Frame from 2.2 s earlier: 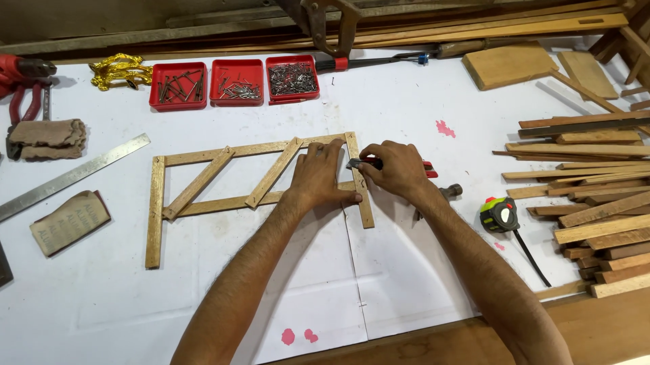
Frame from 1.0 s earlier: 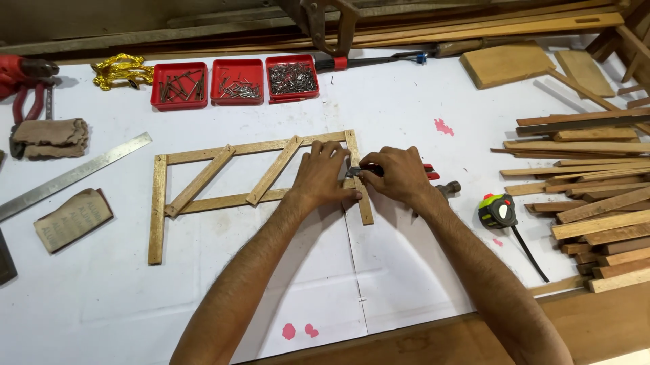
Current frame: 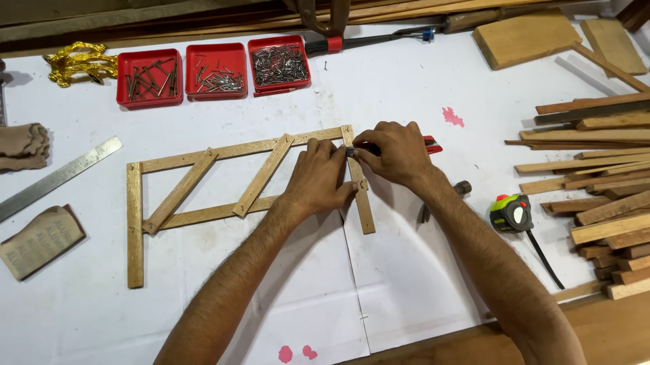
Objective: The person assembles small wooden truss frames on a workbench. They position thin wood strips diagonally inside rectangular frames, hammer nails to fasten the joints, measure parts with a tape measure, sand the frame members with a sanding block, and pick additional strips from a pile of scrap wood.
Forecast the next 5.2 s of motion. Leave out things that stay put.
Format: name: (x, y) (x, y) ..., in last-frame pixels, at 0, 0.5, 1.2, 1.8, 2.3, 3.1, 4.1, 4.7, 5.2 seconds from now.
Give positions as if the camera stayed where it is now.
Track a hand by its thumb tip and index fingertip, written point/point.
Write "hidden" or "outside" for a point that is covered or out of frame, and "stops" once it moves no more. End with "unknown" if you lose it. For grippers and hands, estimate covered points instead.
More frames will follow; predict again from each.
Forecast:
red utility knife: (394, 149) (400, 170) (393, 141) (403, 156) (369, 153) (297, 143) (437, 148) (448, 152) (448, 152)
claw hammer with wooden handle: (460, 190) (460, 190) (460, 190) (460, 190) (460, 190) (460, 190) (460, 190) (487, 255) (449, 200)
left hand: (353, 190)/(341, 150) (354, 214)/(347, 172) (351, 181)/(339, 143) (368, 161)/(362, 147) (330, 111)/(348, 98) (272, 140)/(265, 98) (420, 161)/(411, 147) (441, 191)/(430, 175) (433, 170)/(415, 162)
right hand: (356, 156)/(360, 147) (363, 176)/(365, 164) (356, 147)/(360, 133) (380, 163)/(385, 148) (355, 187)/(349, 131) (298, 169)/(324, 157) (443, 158)/(436, 139) (449, 198)/(462, 191) (438, 203)/(440, 176)

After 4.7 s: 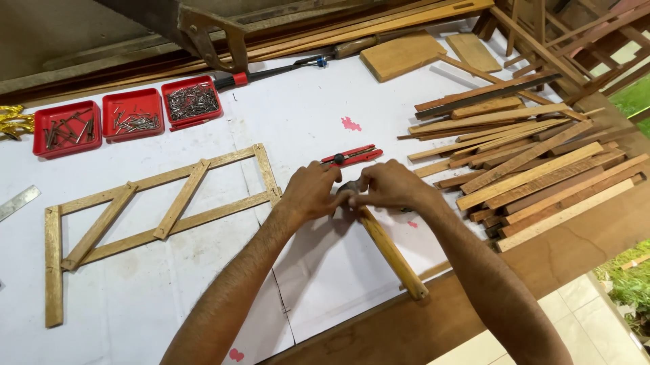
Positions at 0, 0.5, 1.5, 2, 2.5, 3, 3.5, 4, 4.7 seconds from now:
claw hammer with wooden handle: (384, 241) (334, 197) (239, 179) (242, 181) (253, 191) (325, 194) (369, 215) (359, 211) (359, 211)
left hand: (345, 194)/(335, 182) (321, 176)/(307, 172) (197, 200)/(197, 192) (198, 210)/(200, 192) (199, 209)/(202, 192) (236, 189)/(230, 171) (314, 208)/(324, 192) (298, 209)/(303, 187) (102, 238)/(93, 222)
right hand: (352, 198)/(364, 192) (337, 204)/(335, 180) (214, 160)/(218, 141) (214, 163)/(217, 144) (217, 172)/(219, 156) (294, 176)/(295, 151) (347, 212)/(345, 196) (321, 209)/(319, 194) (141, 244)/(136, 228)

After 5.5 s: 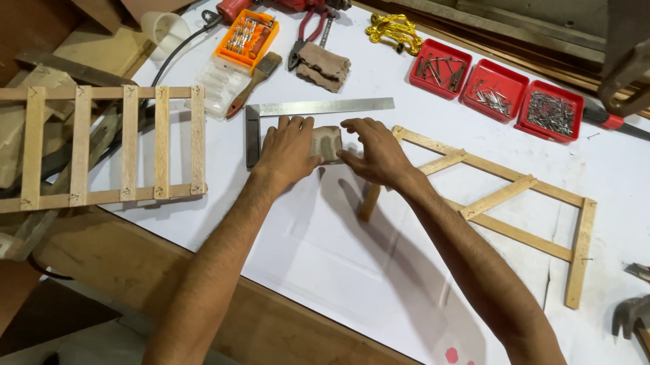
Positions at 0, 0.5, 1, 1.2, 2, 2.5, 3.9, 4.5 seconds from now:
folded sandpaper: (323, 145) (327, 142) (409, 151) (463, 175) outside (553, 217) (508, 207) (509, 196)
left hand: (318, 162)/(307, 121) (318, 155)/(312, 132) (384, 103)/(396, 119) (454, 120)/(466, 140) outside/(632, 181) (528, 216)/(543, 203) (469, 217)/(487, 202) (475, 208)/(495, 191)
right hand: (342, 156)/(343, 127) (333, 153)/(335, 127) (449, 112)/(405, 133) (486, 132)/(439, 160) outside (550, 227)/(544, 204) (502, 235)/(504, 208) (502, 228)/(510, 196)

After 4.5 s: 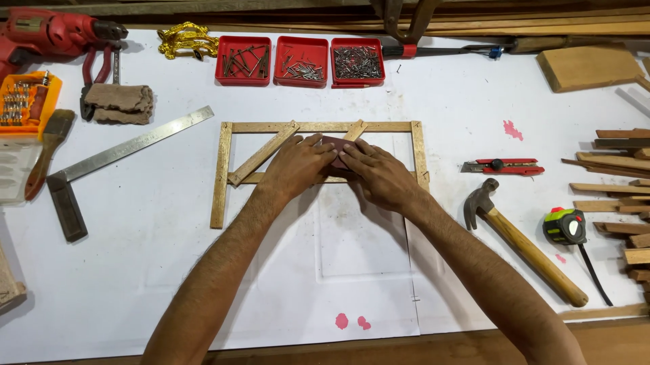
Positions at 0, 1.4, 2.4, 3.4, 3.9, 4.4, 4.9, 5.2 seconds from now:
folded sandpaper: (336, 154) (348, 131) (312, 165) (159, 172) (152, 172) stops
left hand: (324, 175)/(334, 153) (338, 150)/(345, 130) (296, 153)/(288, 153) (145, 167)/(129, 158) (251, 155)/(237, 137) (320, 177)/(303, 164) (313, 191)/(297, 178) (320, 193)/(300, 176)
right hand: (350, 182)/(343, 152) (362, 174)/(354, 131) (342, 149)/(335, 158) (169, 164)/(168, 149) (265, 151)/(265, 137) (363, 183)/(356, 166) (362, 188)/(357, 176) (368, 190)/(359, 177)

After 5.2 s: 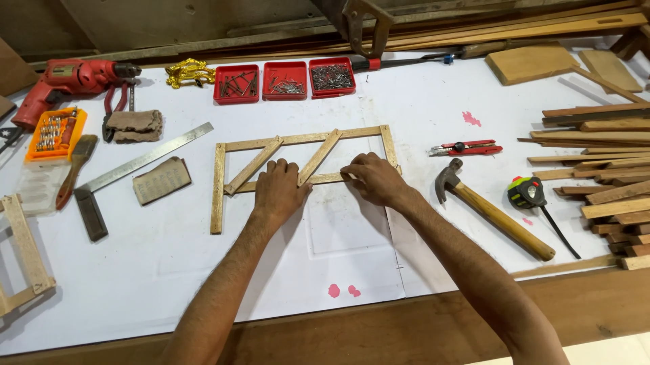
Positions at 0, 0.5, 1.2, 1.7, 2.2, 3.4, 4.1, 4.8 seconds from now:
left hand: (310, 189)/(292, 176) (428, 163)/(426, 143) (600, 174)/(599, 151) (596, 165)/(587, 152) (598, 148)/(578, 149) (604, 148)/(584, 151) (587, 165)/(575, 161) (628, 144)/(616, 142)
right hand: (351, 182)/(343, 172) (476, 164)/(474, 147) outside (627, 172)/(635, 159) (621, 167)/(628, 156) (618, 174)/(625, 165) (614, 173)/(631, 161) (616, 175)/(632, 164)

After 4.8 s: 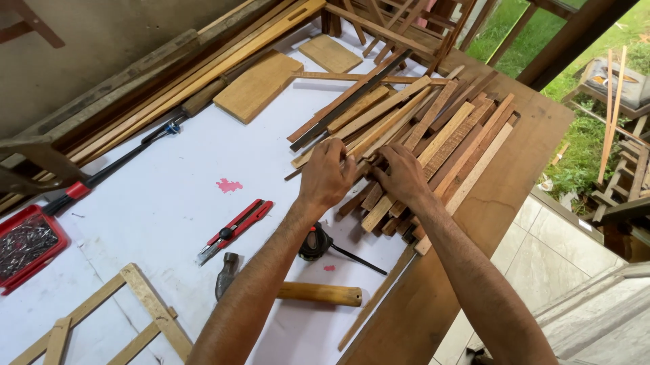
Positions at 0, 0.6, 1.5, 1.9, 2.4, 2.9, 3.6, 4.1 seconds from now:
long thin wood strip: (391, 124) (308, 153) outside outside outside (186, 277) (198, 288) (198, 288)
left hand: (352, 156)/(343, 157) (239, 236)/(228, 238) outside outside outside (142, 280)/(128, 269) outside/(38, 353) outside
right hand: (373, 170)/(379, 153) (318, 162)/(307, 128) outside outside outside (164, 294)/(164, 271) (80, 357)/(64, 334) outside

